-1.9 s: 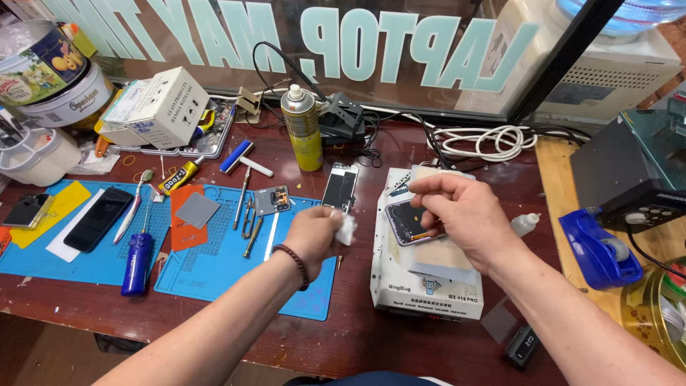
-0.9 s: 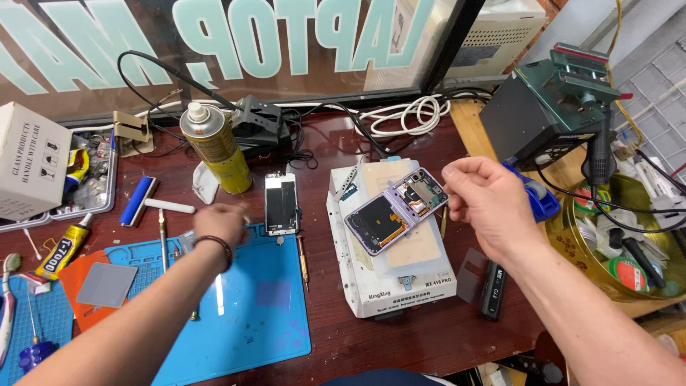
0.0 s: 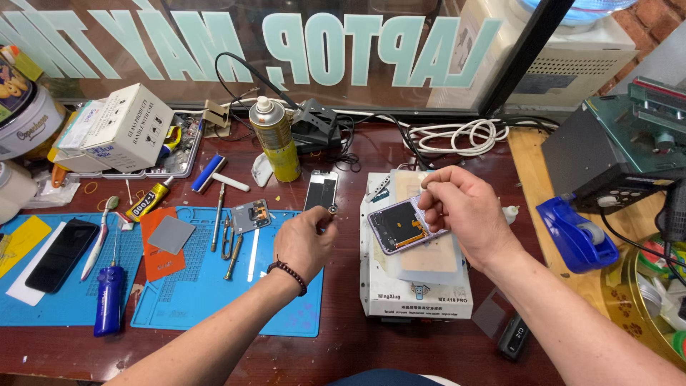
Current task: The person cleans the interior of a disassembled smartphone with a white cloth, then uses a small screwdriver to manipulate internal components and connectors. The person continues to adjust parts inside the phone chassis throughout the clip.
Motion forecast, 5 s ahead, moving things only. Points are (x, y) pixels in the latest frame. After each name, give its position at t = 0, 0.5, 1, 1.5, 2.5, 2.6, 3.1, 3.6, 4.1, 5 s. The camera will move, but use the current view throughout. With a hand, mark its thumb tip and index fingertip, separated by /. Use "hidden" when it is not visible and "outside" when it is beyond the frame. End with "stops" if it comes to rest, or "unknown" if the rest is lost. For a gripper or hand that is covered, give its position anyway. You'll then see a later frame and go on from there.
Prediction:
opened purple flip phone: (409, 223) (409, 223) (409, 223) (409, 223) (409, 223) (409, 223) (409, 223) (409, 223) (409, 223) (427, 220)
small brass screwdriver: (475, 251) (475, 251) (475, 251) (475, 251) (475, 251) (475, 251) (465, 240) (490, 219) (515, 182) (502, 200)
small copper screwdriver: (329, 214) (256, 236) (192, 224) (197, 240) stops
small brass screwdriver: (234, 257) (234, 257) (234, 257) (229, 245) (326, 233) (325, 232) (322, 244) (191, 230) (197, 227) (189, 242)
left hand: (332, 223)/(327, 221) (258, 240)/(263, 242) (199, 234)/(196, 231) (241, 261)/(236, 257) (317, 205)/(309, 209) (312, 214)/(308, 217) (311, 232)/(311, 238) (193, 239)/(189, 236) (195, 233)/(191, 227) (415, 238)/(403, 240)
right hand: (432, 186)/(424, 189) (442, 184)/(427, 177) (392, 192)/(383, 185) (396, 196)/(387, 191) (460, 153)/(455, 153) (506, 155)/(504, 163) (449, 250)/(468, 252) (482, 229)/(488, 233) (503, 195)/(520, 183) (486, 199)/(519, 175)

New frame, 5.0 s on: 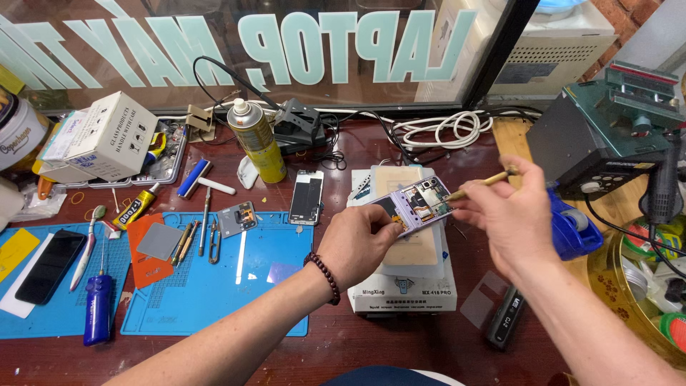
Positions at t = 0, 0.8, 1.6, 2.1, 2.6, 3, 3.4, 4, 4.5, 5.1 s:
opened purple flip phone: (407, 208) (415, 204) (418, 203) (420, 204) (421, 202) (415, 206) (414, 205) (411, 203) (404, 205) (402, 203)
small brass screwdriver: (480, 184) (474, 162) (443, 163) (446, 163) (425, 165) (424, 168) (422, 164) (421, 161) (413, 167) (405, 167)
left hand: (400, 228)/(389, 231) (414, 238)/(388, 204) (418, 239)/(390, 209) (420, 239)/(391, 209) (416, 234)/(393, 203) (411, 238)/(386, 203) (408, 239)/(383, 201) (407, 238)/(382, 199) (398, 239)/(374, 201) (399, 238)/(372, 200)
right hand: (470, 185)/(503, 160) (464, 158)/(477, 137) (441, 160)/(450, 144) (446, 160)/(453, 144) (417, 158)/(429, 152) (414, 167)/(420, 155) (419, 170)/(407, 153) (413, 162)/(417, 154) (404, 161)/(399, 153) (401, 155)/(381, 154)

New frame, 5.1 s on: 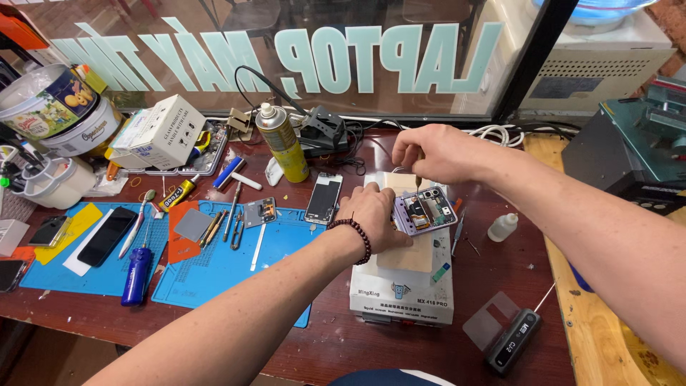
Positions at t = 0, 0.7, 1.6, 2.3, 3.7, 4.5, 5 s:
opened purple flip phone: (416, 213) (408, 220) (427, 216) (414, 199) (418, 196) (408, 202) (422, 189)
small brass screwdriver: (418, 177) (429, 176) (476, 173) (506, 212) hidden hidden (483, 269)
left hand: (409, 248)/(387, 207) (378, 170)/(372, 184) (421, 249)/(400, 212) (413, 227)/(382, 197) (417, 211)/(414, 210) (396, 202)/(390, 207) (428, 213)/(429, 211)
right hand: (418, 165)/(398, 163) (421, 170)/(411, 161) (467, 167)/(465, 154) (525, 202)/(524, 194) (468, 210)/(467, 205) (450, 228)/(451, 222) (462, 214)/(457, 218)

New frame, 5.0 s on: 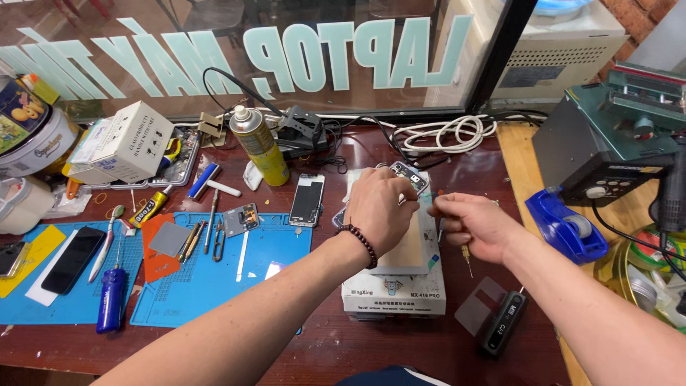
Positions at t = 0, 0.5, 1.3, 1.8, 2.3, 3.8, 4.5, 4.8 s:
opened purple flip phone: (404, 181) (370, 206) (370, 206) (370, 206) (370, 206) (386, 204) (395, 194) (397, 195)
small brass screwdriver: (466, 253) (479, 259) (474, 252) (474, 245) (466, 230) (441, 224) (472, 175) (451, 179)
left hand: (412, 204)/(412, 201) (449, 204)/(449, 206) (446, 191)/(452, 189) (452, 200)/(461, 185) (440, 191)/(447, 173) (350, 183)/(351, 172) (403, 226)/(367, 198) (401, 227)/(370, 200)
right hand: (443, 202)/(439, 207) (462, 202)/(456, 204) (460, 191)/(462, 191) (465, 185)/(467, 192) (457, 177)/(459, 178) (442, 208)/(442, 193) (479, 145)/(477, 151) (447, 173)/(454, 156)

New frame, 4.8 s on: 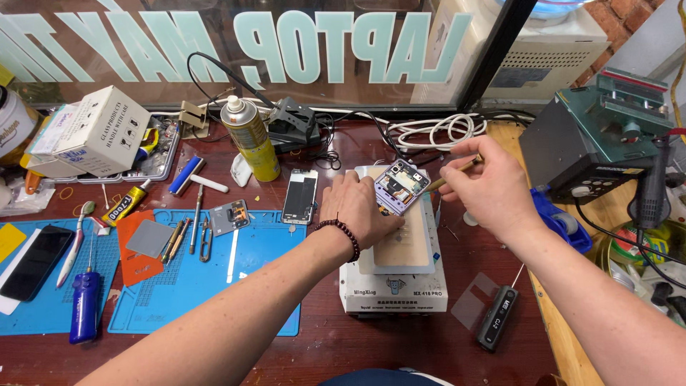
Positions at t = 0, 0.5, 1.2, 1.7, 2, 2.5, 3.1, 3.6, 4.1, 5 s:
small brass screwdriver: (450, 177) (452, 167) (451, 168) (452, 169) (449, 167) (436, 162) (428, 159) (436, 162) (438, 164) (448, 161)
right hand: (446, 171)/(453, 154) (452, 161)/(457, 145) (451, 161)/(456, 147) (452, 160)/(458, 147) (446, 161)/(454, 154) (432, 162)/(424, 151) (430, 154)/(415, 150) (430, 158)/(427, 147) (436, 157)/(436, 150) (446, 161)/(447, 151)

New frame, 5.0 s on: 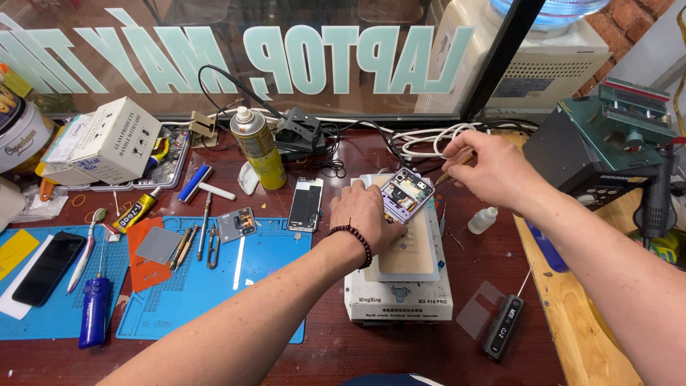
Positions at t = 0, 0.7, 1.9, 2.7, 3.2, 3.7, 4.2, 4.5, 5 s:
small brass screwdriver: (452, 169) (456, 229) (443, 244) (479, 156) (456, 156) stops
right hand: (451, 169)/(451, 160) (465, 226)/(467, 226) (453, 252)/(432, 228) (479, 153)/(462, 156) (447, 160)/(462, 129) (450, 163)/(467, 134) (452, 160)/(467, 133) (448, 165)/(463, 137) (443, 163)/(457, 142)

